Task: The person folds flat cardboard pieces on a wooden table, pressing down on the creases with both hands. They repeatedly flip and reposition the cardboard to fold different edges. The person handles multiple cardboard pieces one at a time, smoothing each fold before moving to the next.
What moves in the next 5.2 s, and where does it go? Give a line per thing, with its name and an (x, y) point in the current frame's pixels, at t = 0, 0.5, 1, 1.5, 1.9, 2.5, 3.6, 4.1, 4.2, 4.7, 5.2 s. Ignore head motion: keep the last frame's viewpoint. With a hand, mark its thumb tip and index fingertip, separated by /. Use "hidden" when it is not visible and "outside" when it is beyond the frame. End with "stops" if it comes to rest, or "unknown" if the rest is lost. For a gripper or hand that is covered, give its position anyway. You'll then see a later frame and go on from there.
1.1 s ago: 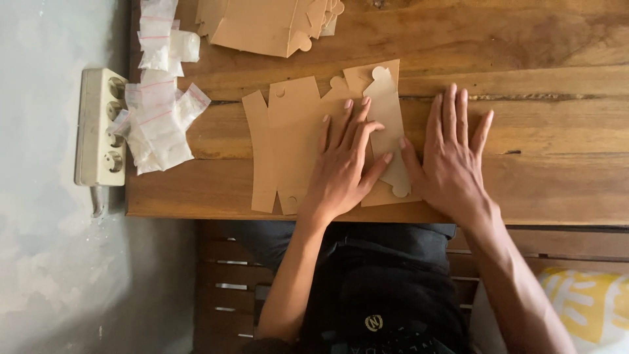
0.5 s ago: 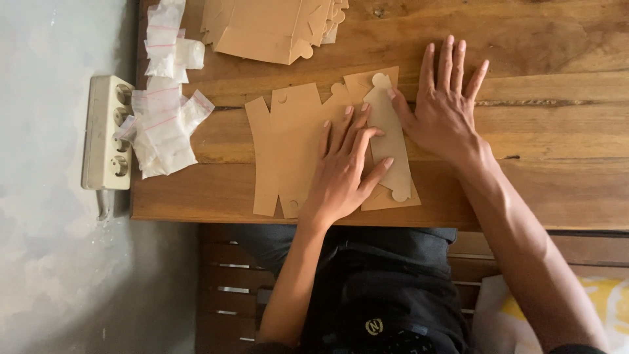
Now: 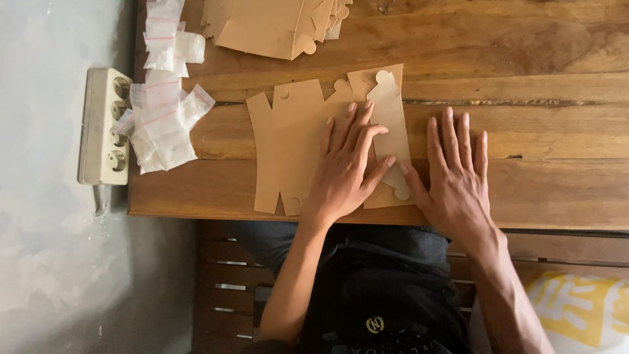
flat die-cut cardboard box blank: (330, 143) (332, 143) (331, 143) (332, 144) (332, 144) (331, 143) (334, 143) (349, 155) (367, 162) (385, 84) (399, 95)
left hand: (394, 159)/(385, 134) (394, 159)/(385, 134) (394, 159)/(384, 138) (394, 160)/(386, 133) (394, 160)/(386, 132) (395, 159)/(385, 138) (332, 238)/(325, 224) (342, 255)/(351, 215) (352, 246)/(354, 224) (411, 121)/(389, 65) (421, 156)/(420, 99)
right hand: (404, 168)/(432, 120) (402, 133)/(425, 87) (395, 92)/(422, 47) (405, 176)/(423, 130) (399, 137)/(421, 89) (393, 97)/(416, 51) (413, 109)/(389, 66) (452, 136)/(433, 133) (458, 135)/(459, 125) (406, 171)/(412, 161) (455, 201)/(451, 179)

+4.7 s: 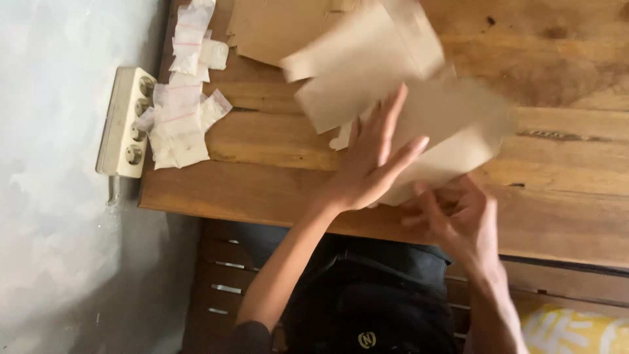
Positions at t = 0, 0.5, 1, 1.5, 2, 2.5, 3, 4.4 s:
flat die-cut cardboard box blank: (398, 103) (411, 114) (410, 119) (395, 116) (401, 116) stops
left hand: (419, 141)/(403, 86) (428, 175)/(431, 120) (404, 184)/(423, 134) (405, 231)/(419, 192) (431, 246)/(431, 192) stops
right hand: (412, 188)/(419, 178) (457, 222)/(455, 200) (457, 221)/(453, 201) (427, 213)/(423, 191) (443, 188)/(477, 146) (442, 197)/(497, 160) (438, 155)/(490, 117) (440, 174)/(489, 132)

